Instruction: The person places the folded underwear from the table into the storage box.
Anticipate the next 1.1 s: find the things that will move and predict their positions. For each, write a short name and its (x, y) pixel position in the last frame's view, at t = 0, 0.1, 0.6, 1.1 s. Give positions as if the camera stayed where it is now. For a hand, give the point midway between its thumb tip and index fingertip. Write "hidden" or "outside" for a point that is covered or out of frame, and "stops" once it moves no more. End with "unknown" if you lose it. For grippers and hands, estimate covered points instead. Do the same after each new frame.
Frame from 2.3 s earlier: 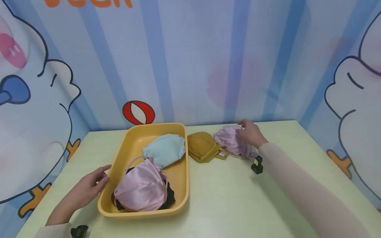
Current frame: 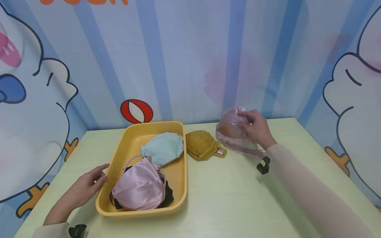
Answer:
pink satin bra: (233, 126) (234, 123) (233, 113) (219, 95)
right hand: (234, 120) (234, 118) (235, 109) (226, 98)

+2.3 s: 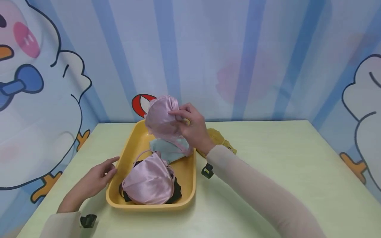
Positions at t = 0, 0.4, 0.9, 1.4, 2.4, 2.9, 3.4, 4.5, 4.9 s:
pink satin bra: hidden (163, 132) (166, 142) (171, 145) stops
mustard yellow folded bra: (215, 139) (215, 139) (215, 139) (215, 139) (215, 139) (215, 143) (215, 140) (223, 123) (227, 116)

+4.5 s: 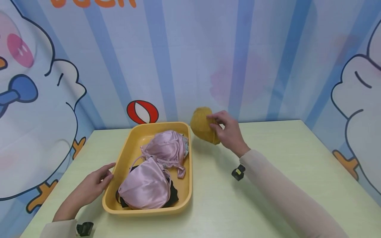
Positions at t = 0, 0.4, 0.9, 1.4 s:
mustard yellow folded bra: (204, 125) (196, 118) (162, 124) (146, 133)
right hand: (206, 122) (201, 116) (174, 121) (157, 128)

